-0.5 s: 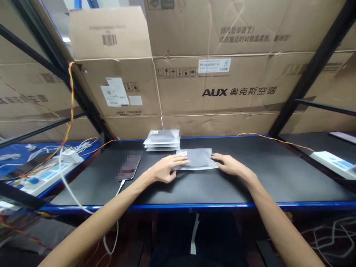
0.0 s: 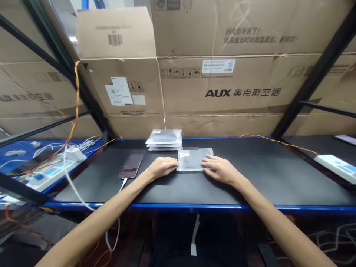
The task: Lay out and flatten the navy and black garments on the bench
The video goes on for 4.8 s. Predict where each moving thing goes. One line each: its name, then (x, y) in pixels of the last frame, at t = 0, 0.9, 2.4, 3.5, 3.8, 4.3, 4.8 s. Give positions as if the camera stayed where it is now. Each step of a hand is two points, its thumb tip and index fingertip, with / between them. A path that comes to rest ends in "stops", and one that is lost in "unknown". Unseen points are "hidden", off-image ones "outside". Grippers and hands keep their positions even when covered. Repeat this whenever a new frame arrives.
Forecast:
frosted plastic bag: (195, 159) (200, 158) (196, 156) (201, 152) (202, 143) stops
navy garment: hidden hidden hidden (200, 181) (200, 181) (197, 165) (200, 171)
left hand: (176, 166)/(179, 167) (182, 170)/(184, 172) (194, 164)/(198, 155) (181, 182)/(195, 180) (181, 182)/(195, 180) (190, 172)/(194, 161) (199, 178)/(198, 174)
right hand: (205, 170)/(200, 166) (194, 172)/(189, 173) (213, 170)/(212, 174) (210, 165)/(208, 161) (210, 153)/(211, 153) (213, 157)/(209, 153) (208, 174)/(206, 165)

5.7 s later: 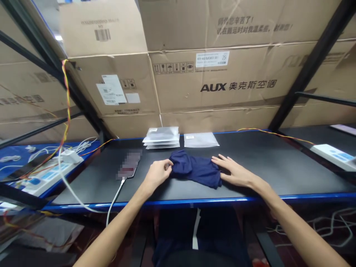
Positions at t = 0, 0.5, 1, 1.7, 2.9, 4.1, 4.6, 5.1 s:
navy garment: (195, 168) (197, 168) (187, 168) (189, 168) (189, 176) (192, 173) (190, 175) (190, 178)
left hand: (169, 167)/(172, 168) (192, 172)/(189, 167) (156, 162)/(152, 167) (167, 167)/(171, 160) (169, 171)/(170, 174) (177, 150)/(179, 148) (185, 176)/(190, 161) (185, 179)/(190, 162)
right hand: (217, 173)/(210, 160) (211, 174)/(207, 162) (217, 173)/(210, 161) (219, 174)/(215, 167) (227, 172)/(222, 171) (212, 148)/(212, 147) (204, 170)/(198, 157) (204, 176)/(197, 160)

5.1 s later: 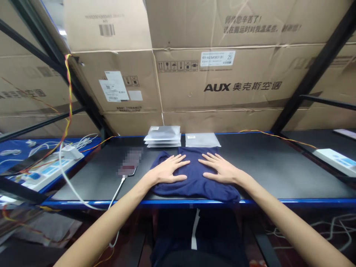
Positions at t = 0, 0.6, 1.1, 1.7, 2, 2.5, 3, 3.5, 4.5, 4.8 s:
frosted plastic bag: (164, 131) (166, 132) (191, 145) (194, 156) (195, 156) (198, 155) (198, 155) (191, 157) (190, 155) (195, 155)
left hand: (186, 180)/(191, 162) (162, 140)/(167, 130) (183, 153)/(191, 145) (170, 160)/(180, 159) (173, 164)/(177, 164) (181, 164)/(182, 165) (178, 164)/(180, 167) (167, 158)/(169, 162) (189, 169)/(194, 161) (195, 168)/(199, 153)

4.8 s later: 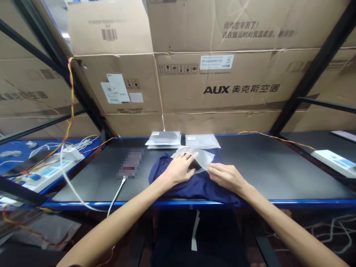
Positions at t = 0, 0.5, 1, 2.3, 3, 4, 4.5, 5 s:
frosted plastic bag: (195, 156) (196, 157) (196, 158) (200, 140) stops
black garment: (194, 165) (197, 166) (194, 175) (194, 172) (204, 165) (213, 161) (215, 164) (203, 163)
left hand: (194, 170)/(198, 154) (194, 167)/(198, 164) (184, 179)/(193, 177) (183, 179)/(193, 174) (201, 172)/(207, 159) (211, 169)/(212, 162) (215, 169)/(213, 164) (191, 159)/(191, 146)
right hand: (211, 172)/(206, 171) (213, 171)/(210, 172) (214, 169)/(209, 167) (217, 145)/(211, 143) (220, 168)/(212, 163) (225, 167)/(218, 160) (223, 168)/(217, 157) (222, 170)/(216, 161)

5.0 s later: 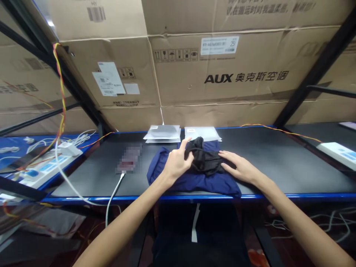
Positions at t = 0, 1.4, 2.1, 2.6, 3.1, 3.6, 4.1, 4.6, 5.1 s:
black garment: (204, 157) (189, 159) (192, 160) (188, 162) (189, 167) (192, 166) stops
left hand: (191, 153)/(191, 140) (155, 158)/(153, 161) (169, 157)/(172, 151) (161, 171)/(165, 173) (167, 166)/(171, 168) (180, 152)/(186, 147) (185, 139)/(184, 139) (185, 150)/(187, 145) unknown
right hand: (223, 164)/(217, 155) (223, 164)/(217, 155) (221, 163)/(218, 160) (231, 172)/(228, 171) (227, 176)/(223, 177) (219, 158)/(214, 156) (219, 139)/(219, 139) (216, 144)/(214, 142) (204, 171)/(198, 157)

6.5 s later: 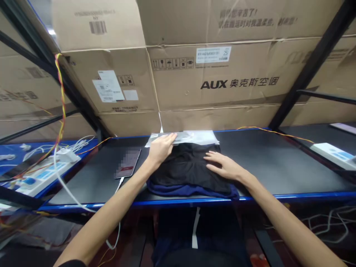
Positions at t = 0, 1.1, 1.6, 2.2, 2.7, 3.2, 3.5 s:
frosted plastic bag: (174, 138) (191, 153) (194, 154) (200, 153) (190, 153) (189, 153) (192, 153)
left hand: (171, 143)/(177, 135) (171, 161)/(175, 161) (176, 162)/(179, 162) (180, 163)/(182, 163) (168, 157)/(171, 158) (184, 169)/(193, 167) (192, 165)/(196, 150)
right hand: (208, 166)/(203, 159) (210, 165)/(203, 160) (197, 165)/(192, 165) (189, 167)/(186, 168) (214, 163)/(210, 164) (213, 163)/(211, 166) (211, 166)/(209, 169)

